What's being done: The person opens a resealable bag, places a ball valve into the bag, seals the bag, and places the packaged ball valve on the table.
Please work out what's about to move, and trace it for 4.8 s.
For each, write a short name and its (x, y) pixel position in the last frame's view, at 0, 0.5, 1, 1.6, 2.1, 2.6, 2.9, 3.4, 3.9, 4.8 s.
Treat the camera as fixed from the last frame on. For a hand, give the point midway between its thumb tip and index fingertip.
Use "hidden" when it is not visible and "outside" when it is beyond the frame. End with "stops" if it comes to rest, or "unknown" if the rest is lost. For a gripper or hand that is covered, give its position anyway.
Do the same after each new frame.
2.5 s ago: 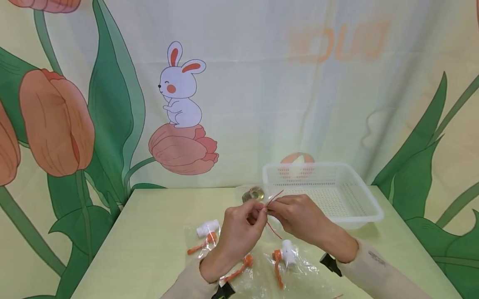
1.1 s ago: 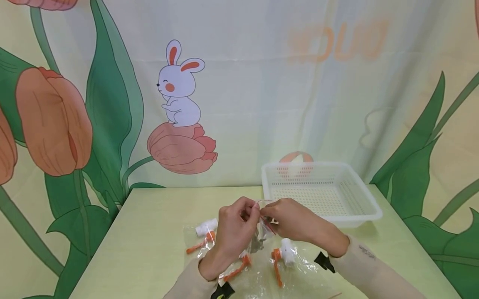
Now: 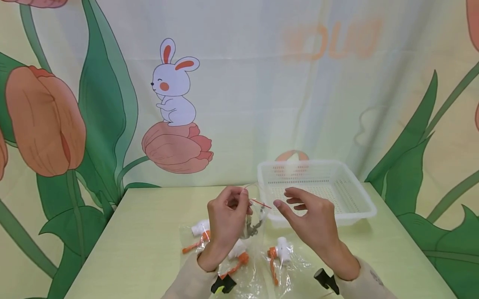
clear resealable bag with metal ball valve: (254, 221) (253, 222) (251, 223) (252, 227) (259, 231) (258, 232) (258, 235) (256, 238) (249, 237) (247, 241)
left hand: (242, 188) (242, 187) (240, 187) (238, 191) (233, 191) (244, 190) (251, 196) (251, 204) stops
right hand: (269, 193) (256, 200) (253, 201) (256, 192) (253, 190) (252, 192) (252, 195) (252, 197) (254, 197) (253, 203)

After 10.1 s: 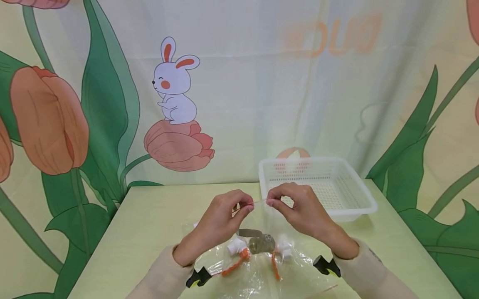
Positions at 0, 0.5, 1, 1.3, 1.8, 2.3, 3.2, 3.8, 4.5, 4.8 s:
clear resealable bag with metal ball valve: (258, 233) (260, 231) (261, 230) (261, 227) (261, 227) (263, 229) (264, 228) (266, 227) (265, 226) (255, 223)
left hand: (247, 202) (244, 202) (243, 200) (244, 201) (240, 202) (243, 204) (237, 205) (232, 206) (228, 205) (225, 197)
right hand: (260, 198) (261, 195) (264, 192) (266, 192) (267, 192) (268, 192) (267, 193) (270, 192) (274, 191) (275, 191)

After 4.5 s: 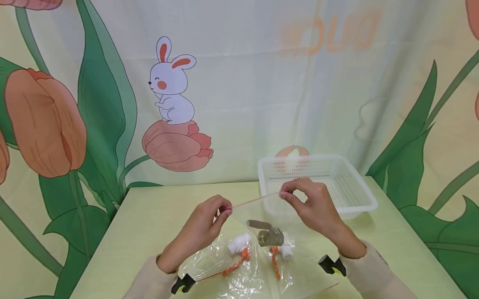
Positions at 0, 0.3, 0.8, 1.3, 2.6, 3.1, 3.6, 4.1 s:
clear resealable bag with metal ball valve: (263, 226) (254, 223) (245, 226) (251, 234) (246, 233) (245, 233) (242, 232) (241, 233)
left hand: (227, 206) (223, 197) (226, 193) (238, 199) unknown
right hand: (272, 191) (274, 190) (271, 194) (248, 201) (250, 203) (252, 205) (260, 206) (268, 208)

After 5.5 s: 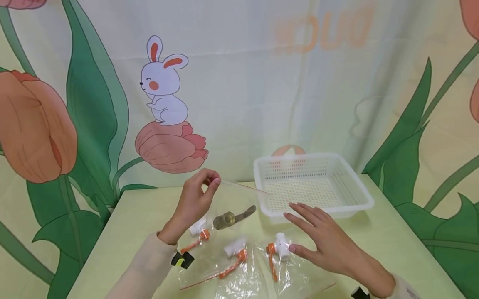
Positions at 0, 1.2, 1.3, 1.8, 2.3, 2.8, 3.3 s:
clear resealable bag with metal ball valve: (234, 212) (238, 184) (238, 184) (238, 188) (239, 191) (240, 203) (235, 205)
left hand: (217, 177) (227, 156) (228, 157) (229, 164) (230, 179) (229, 198) (228, 217)
right hand: (277, 222) (283, 228) (283, 229) (283, 224) stops

